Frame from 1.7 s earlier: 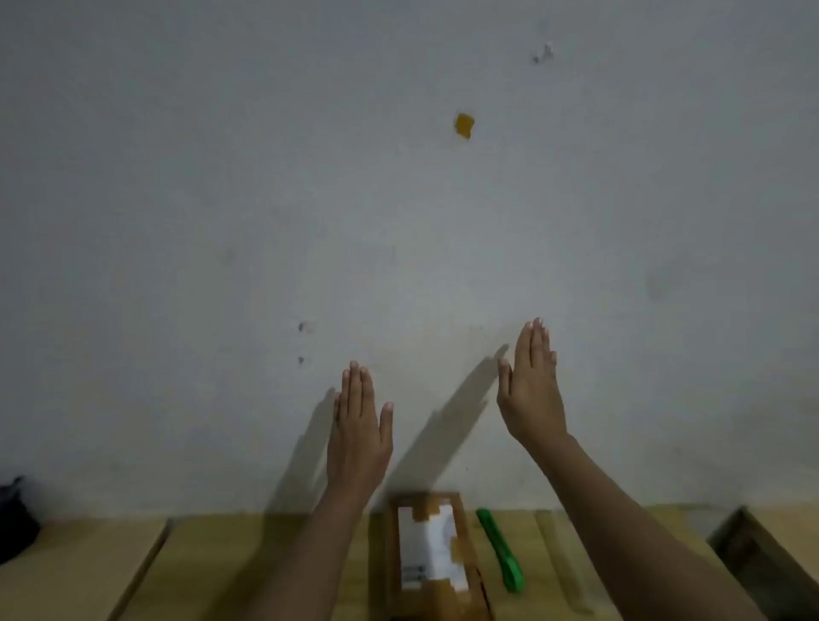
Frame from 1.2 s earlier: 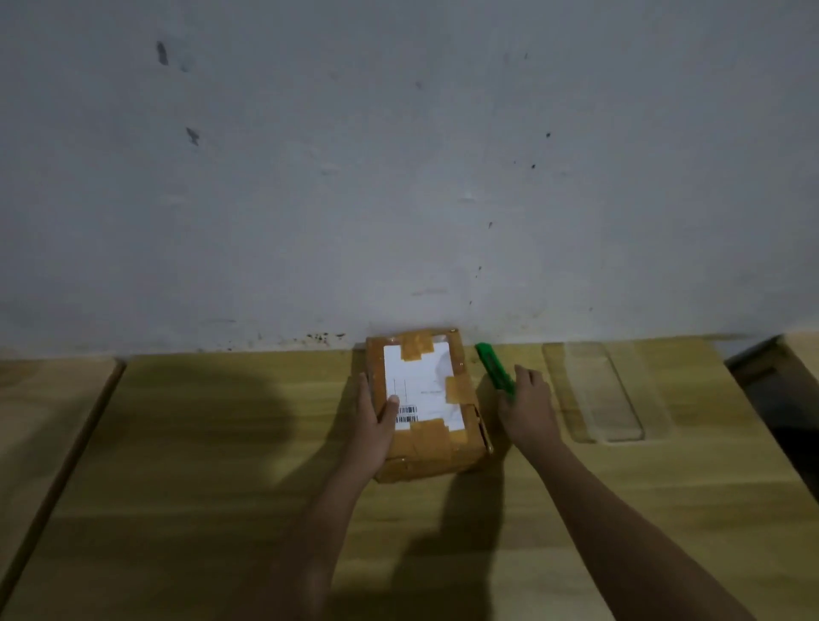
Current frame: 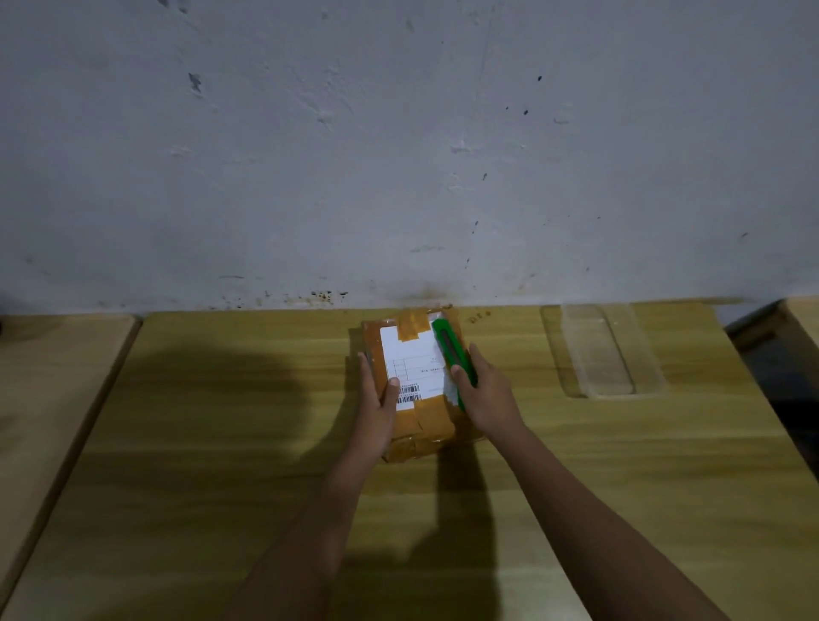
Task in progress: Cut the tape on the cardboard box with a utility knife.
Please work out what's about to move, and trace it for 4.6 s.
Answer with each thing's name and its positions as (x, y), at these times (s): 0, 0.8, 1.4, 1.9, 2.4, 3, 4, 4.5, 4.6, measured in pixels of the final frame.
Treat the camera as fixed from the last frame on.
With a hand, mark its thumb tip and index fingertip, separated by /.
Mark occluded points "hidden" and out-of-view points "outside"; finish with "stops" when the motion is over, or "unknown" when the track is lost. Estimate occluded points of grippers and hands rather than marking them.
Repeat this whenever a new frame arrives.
taped cardboard box: (417, 382) (421, 444) (395, 399) (392, 398) (390, 397) (390, 399) (423, 418) stops
green utility knife: (454, 353) (473, 426) (488, 387) (473, 372) (463, 369) (494, 405) (501, 422) (494, 429) (494, 429)
left hand: (399, 375)/(363, 349) (397, 449)/(366, 400) (346, 392)/(308, 375) (340, 393)/(310, 376) (339, 396)/(311, 375) (338, 402)/(311, 382) (435, 469)/(363, 398) stops
right hand: (453, 362)/(474, 337) (478, 436)/(480, 424) (492, 400)/(487, 363) (477, 378)/(473, 346) (478, 375)/(463, 342) (507, 415)/(498, 376) (510, 424)/(513, 391) (506, 431)/(503, 398) (503, 432)/(500, 399)

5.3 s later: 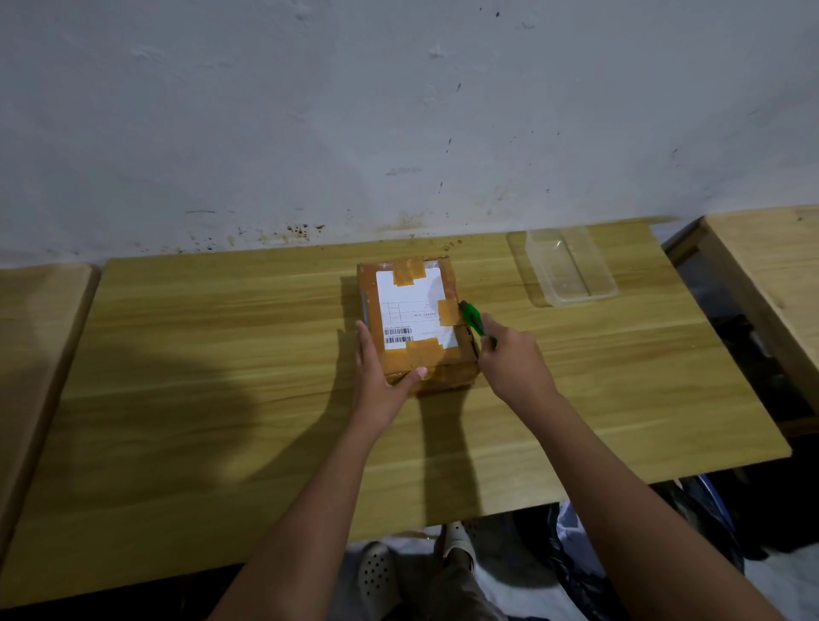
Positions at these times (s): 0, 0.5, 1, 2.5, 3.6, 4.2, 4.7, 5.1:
taped cardboard box: (415, 321) (415, 322) (417, 321) (431, 318) stops
green utility knife: (475, 321) (484, 345) (517, 351) (517, 328) (515, 323) (510, 307) (512, 325) (514, 333)
left hand: (426, 367)/(357, 318) (426, 366)/(356, 318) (439, 364)/(370, 336) (484, 367)/(441, 315) stops
right hand: (489, 335)/(477, 314) (496, 365)/(489, 330) (525, 366)/(525, 336) (529, 335)/(529, 312) (532, 326)/(525, 305) (528, 314)/(522, 295) (532, 330)/(524, 310) (528, 338)/(521, 317)

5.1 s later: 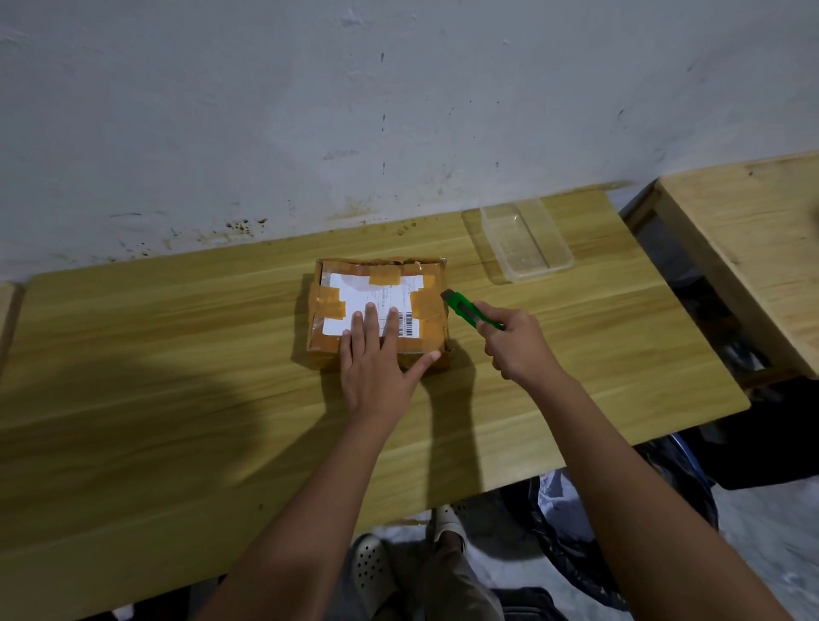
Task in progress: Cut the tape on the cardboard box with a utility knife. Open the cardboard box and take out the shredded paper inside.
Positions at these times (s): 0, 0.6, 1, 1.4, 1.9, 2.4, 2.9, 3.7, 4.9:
taped cardboard box: (377, 310) (378, 312) (372, 316) (349, 287) (346, 270) (342, 262) (325, 281) (344, 304) (336, 261)
green utility knife: (473, 314) (485, 347) (473, 343) (472, 324) (437, 260) (426, 238) (426, 246) stops
left hand: (436, 350)/(391, 304) (431, 351)/(389, 303) (384, 345)/(307, 334) (321, 305)/(282, 289) (305, 290)/(282, 270) (340, 296)/(295, 308) (282, 299)/(249, 294) (318, 355)/(305, 323) (273, 222)/(230, 185)
right hand: (482, 318)/(475, 297) (496, 356)/(489, 331) (479, 348)/(479, 320) (471, 327)/(475, 300) (441, 261)/(442, 245) (419, 247)/(434, 231) (365, 241)/(365, 225) (392, 326)/(387, 315) (376, 205)/(381, 177)

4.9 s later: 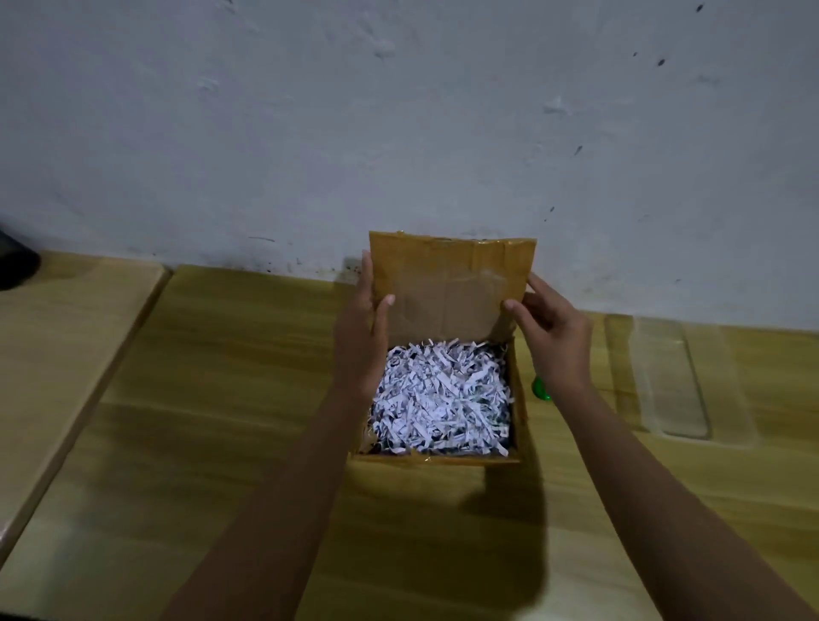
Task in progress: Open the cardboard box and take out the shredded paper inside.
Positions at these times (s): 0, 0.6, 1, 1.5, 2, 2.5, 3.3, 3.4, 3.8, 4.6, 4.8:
taped cardboard box: (443, 365) (447, 383) (432, 386) stops
white shredded paper: (442, 398) (442, 398) (442, 398) (438, 415) (442, 416) (452, 414) (458, 412) (469, 414) (723, 474) (774, 574) (785, 586)
left hand: (389, 293)/(359, 248) (400, 329)/(374, 287) (422, 383)/(403, 347) (420, 388)/(410, 363) (427, 383)/(426, 367) (432, 379)/(433, 359) (439, 370)/(450, 338) (447, 371)/(459, 338) (716, 422)/(722, 373) (763, 518)/(756, 488) (778, 523)/(759, 483)
right hand: (508, 304)/(524, 271) (510, 337)/(526, 318) (471, 379)/(494, 347) (464, 397)/(480, 375) (460, 385)/(451, 376) (457, 384)/(446, 368) (480, 375)/(469, 358) (490, 378)/(481, 355) (755, 441)/(725, 403) outside outside

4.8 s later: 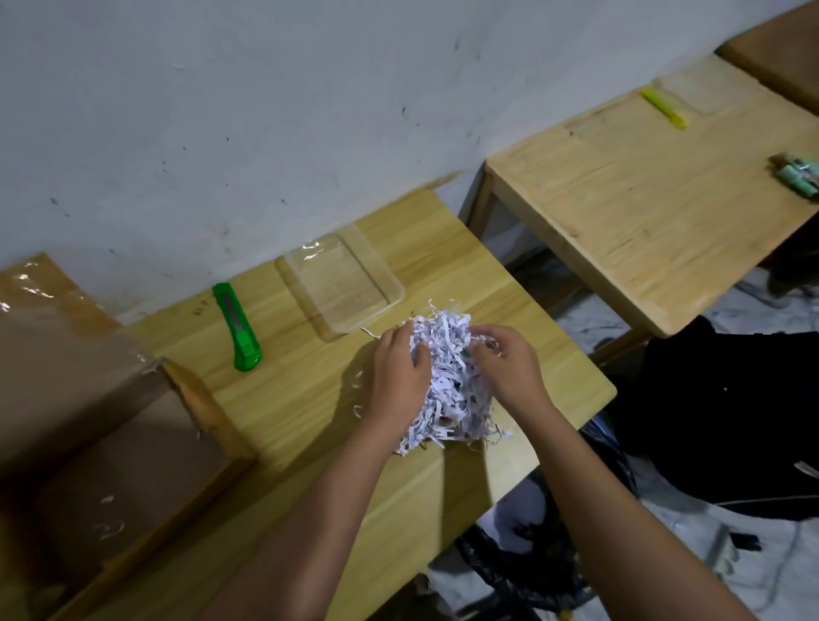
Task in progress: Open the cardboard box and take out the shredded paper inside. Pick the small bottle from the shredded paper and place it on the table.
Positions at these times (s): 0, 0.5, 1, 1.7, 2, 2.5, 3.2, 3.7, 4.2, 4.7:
taped cardboard box: (102, 455) (102, 455) (102, 455) (93, 449) (128, 431) (124, 428) (114, 425) (99, 431) (83, 447) (83, 447)
white shredded paper: (448, 379) (444, 379) (425, 379) (431, 372) stops
left hand: (423, 342)/(411, 321) (398, 368)/(416, 324) (371, 394)/(383, 358) outside outside/(1, 509) outside outside outside outside (194, 393)/(201, 368)
right hand: (474, 340)/(467, 329) (501, 368)/(467, 338) (453, 380)/(443, 363) (150, 454)/(140, 427) (163, 481)/(167, 435) (157, 479)/(153, 444) (98, 546)/(66, 556) (133, 513)/(118, 523) (125, 476)/(114, 480) (279, 381)/(270, 380)

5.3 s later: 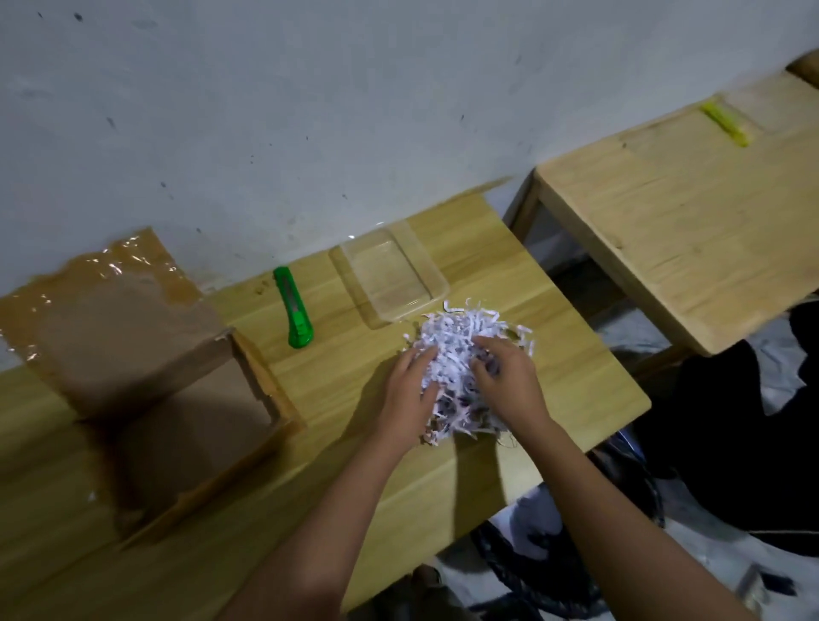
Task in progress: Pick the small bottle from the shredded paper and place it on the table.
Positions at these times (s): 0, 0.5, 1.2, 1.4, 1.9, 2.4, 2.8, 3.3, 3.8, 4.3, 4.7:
white shredded paper: (461, 369) (443, 372) (449, 371) (444, 367) (439, 370) (425, 371) (426, 368) (433, 364) (425, 370) (432, 369) (432, 369)
small mint-green bottle on cardboard backing: hidden (405, 369) (405, 369) (405, 369) (405, 369) (405, 369) (405, 369) (397, 368) (415, 346) (466, 252) (457, 260)
left hand: (431, 380)/(431, 345) (397, 382)/(399, 344) (441, 384)/(427, 338) (415, 364)/(399, 333) (366, 363)/(365, 336) (346, 386)/(355, 336) (349, 375)/(345, 344) (348, 375)/(342, 350) (350, 375)/(344, 353) (356, 379)/(351, 363) (359, 375)/(354, 358)
right hand: (472, 357)/(471, 336) (480, 351)/(477, 341) (461, 369)/(463, 336) (484, 347)/(484, 333) (504, 342)/(497, 327) (447, 363)/(429, 348) (454, 351)/(442, 335) (407, 383)/(402, 356) (434, 356)/(433, 350) (476, 262)/(479, 256) (481, 267)/(480, 252)

